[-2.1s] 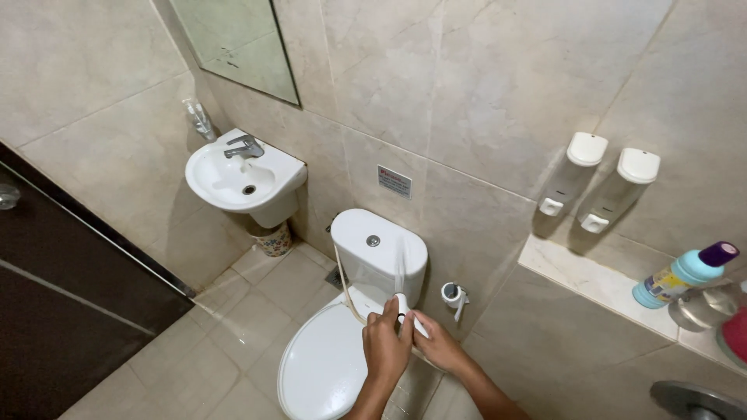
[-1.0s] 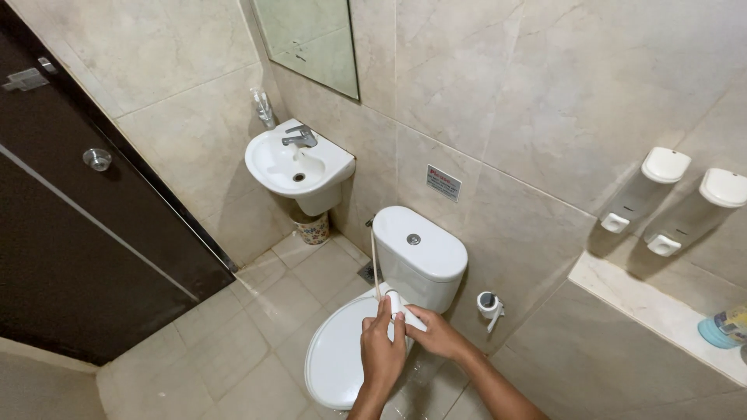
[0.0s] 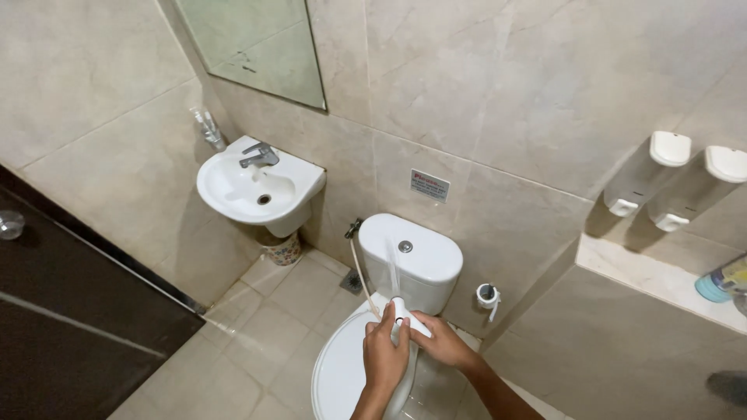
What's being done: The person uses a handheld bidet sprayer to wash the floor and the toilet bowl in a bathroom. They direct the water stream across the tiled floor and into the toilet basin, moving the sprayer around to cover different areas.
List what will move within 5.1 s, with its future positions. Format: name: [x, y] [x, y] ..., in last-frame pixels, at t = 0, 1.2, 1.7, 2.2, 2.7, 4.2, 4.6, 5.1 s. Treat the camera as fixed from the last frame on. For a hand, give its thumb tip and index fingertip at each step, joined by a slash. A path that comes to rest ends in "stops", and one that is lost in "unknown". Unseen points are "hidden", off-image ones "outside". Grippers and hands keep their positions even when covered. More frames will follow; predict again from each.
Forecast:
white handheld bidet sprayer with hose: [405, 316] [429, 311] [430, 309] [432, 303] [436, 301] [422, 300] stops
left hand: [406, 323]/[390, 303] [428, 315]/[420, 293] [429, 312]/[420, 292] [433, 308]/[420, 287] [439, 306]/[421, 288] [422, 306]/[409, 286] [425, 304]/[411, 284] [427, 309]/[411, 288]
right hand: [407, 330]/[401, 316] [427, 322]/[424, 309] [428, 321]/[425, 308] [431, 317]/[425, 307] [436, 315]/[428, 307] [419, 314]/[417, 308] [422, 312]/[419, 301] [425, 317]/[419, 307]

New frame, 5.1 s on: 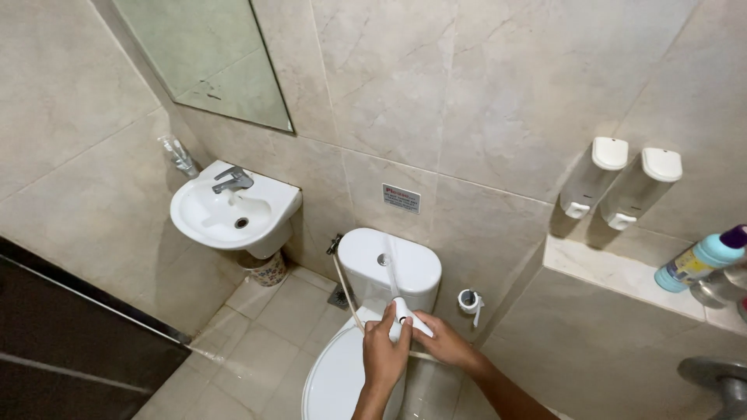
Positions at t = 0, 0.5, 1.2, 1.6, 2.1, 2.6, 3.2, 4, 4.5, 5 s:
white handheld bidet sprayer with hose: [406, 315] [416, 326] [443, 339] [459, 345] [452, 350] [423, 366] [429, 354] [470, 346] [457, 349] [424, 362]
left hand: [408, 322]/[391, 302] [421, 331]/[400, 315] [453, 347]/[428, 328] [470, 353]/[447, 333] [463, 361]/[435, 339] [432, 376]/[403, 357] [437, 365]/[410, 346] [480, 356]/[455, 333] [467, 358]/[442, 336] [434, 372]/[406, 354]
right hand: [409, 330]/[403, 319] [420, 338]/[410, 329] [446, 351]/[435, 339] [461, 358]/[451, 343] [455, 364]/[444, 349] [427, 380]/[416, 364] [433, 369]/[421, 353] [470, 360]/[460, 343] [459, 361]/[450, 343] [429, 374]/[417, 359]

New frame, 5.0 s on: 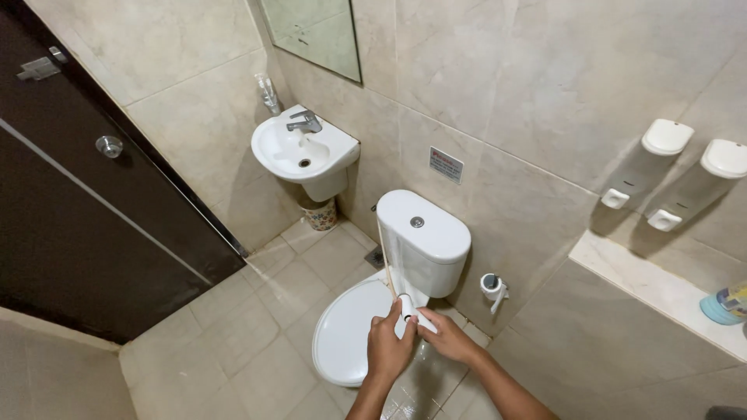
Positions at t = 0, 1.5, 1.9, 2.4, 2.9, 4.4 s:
white handheld bidet sprayer with hose: [412, 313] [433, 320] [450, 322] [458, 322] [442, 317] [407, 327]
left hand: [414, 319]/[397, 299] [437, 329]/[421, 306] [454, 329]/[439, 305] [463, 329]/[450, 305] [445, 325]/[432, 302] [406, 340]/[395, 312]
right hand: [415, 327]/[409, 313] [434, 335]/[429, 320] [450, 337]/[446, 321] [458, 337]/[452, 321] [443, 332]/[438, 316] [408, 344]/[405, 325]

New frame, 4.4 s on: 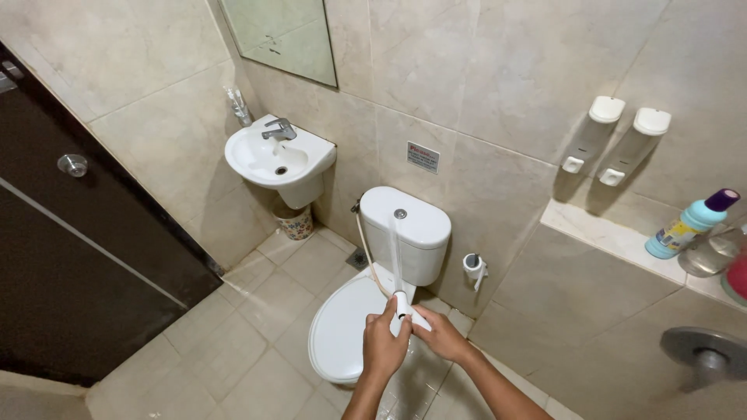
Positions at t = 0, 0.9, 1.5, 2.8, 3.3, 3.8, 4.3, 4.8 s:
white handheld bidet sprayer with hose: [406, 309] [438, 345] [474, 346] [472, 351] [456, 354] [448, 358] [451, 366] [455, 362]
left hand: [408, 319]/[393, 296] [440, 357]/[424, 331] [481, 360]/[461, 333] [477, 362]/[462, 334] [461, 366]/[444, 339] [455, 369]/[433, 346] [458, 377]/[434, 355] [463, 372]/[441, 349]
right hand: [409, 325]/[403, 309] [437, 361]/[431, 342] [474, 362]/[464, 346] [468, 364]/[460, 353] [456, 370]/[448, 355] [450, 374]/[443, 361] [453, 380]/[443, 373] [457, 375]/[448, 368]

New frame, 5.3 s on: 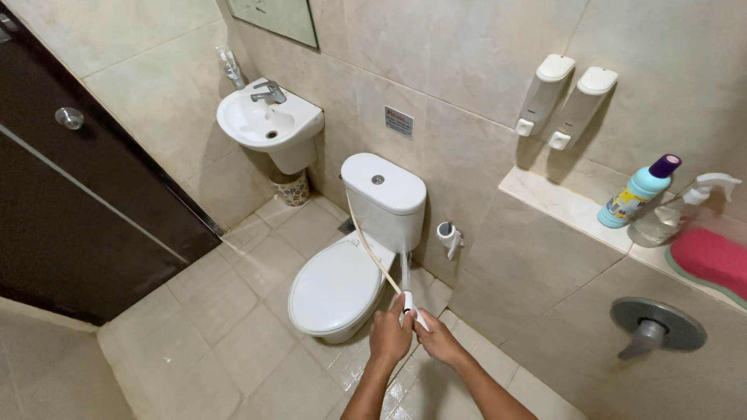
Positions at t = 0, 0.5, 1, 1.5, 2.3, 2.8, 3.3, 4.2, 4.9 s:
white handheld bidet sprayer with hose: [412, 309] [408, 308] [408, 309] [407, 306] [403, 308] [402, 309] [397, 320] [387, 340] [376, 360]
left hand: [413, 313]/[402, 295] [409, 310]/[401, 293] [406, 309]/[400, 294] [409, 307]/[397, 292] [403, 309]/[388, 296] [402, 310]/[386, 298] [399, 322]/[382, 312] [392, 344]/[371, 335] [377, 368]/[358, 359]
right hand: [410, 320]/[406, 320] [408, 318]/[402, 322] [406, 320]/[404, 324] [409, 319]/[405, 320] [409, 322]/[402, 316] [407, 322]/[402, 316] [403, 332]/[399, 328] [396, 350]/[396, 348] [385, 378]/[380, 365]

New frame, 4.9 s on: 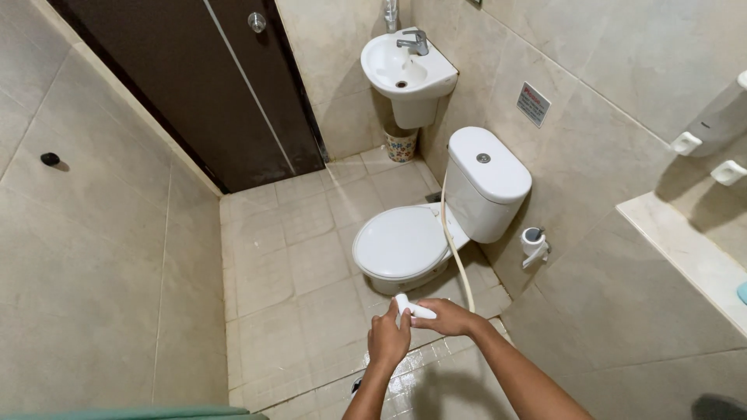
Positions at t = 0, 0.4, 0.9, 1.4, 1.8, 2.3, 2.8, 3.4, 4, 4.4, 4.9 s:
white handheld bidet sprayer with hose: [410, 307] [411, 303] [410, 291] [417, 279] [432, 274] [440, 277] [470, 282] [485, 283] [460, 286] [431, 289] [405, 291]
left hand: [408, 312]/[395, 298] [407, 307]/[394, 295] [406, 293]/[397, 280] [414, 279]/[408, 269] [428, 274]/[424, 264] [435, 275]/[428, 264] [466, 280]/[455, 268] [482, 282]/[466, 271] [456, 287]/[439, 277] [428, 290]/[412, 281] [402, 293]/[388, 286]
right hand: [411, 324]/[411, 313] [412, 319]/[416, 306] [409, 303]/[409, 293] [415, 288]/[417, 276] [429, 285]/[433, 273] [435, 287]/[437, 275] [470, 293]/[467, 278] [489, 294]/[482, 280] [464, 298]/[455, 283] [435, 300]/[427, 287] [410, 301]/[403, 290]

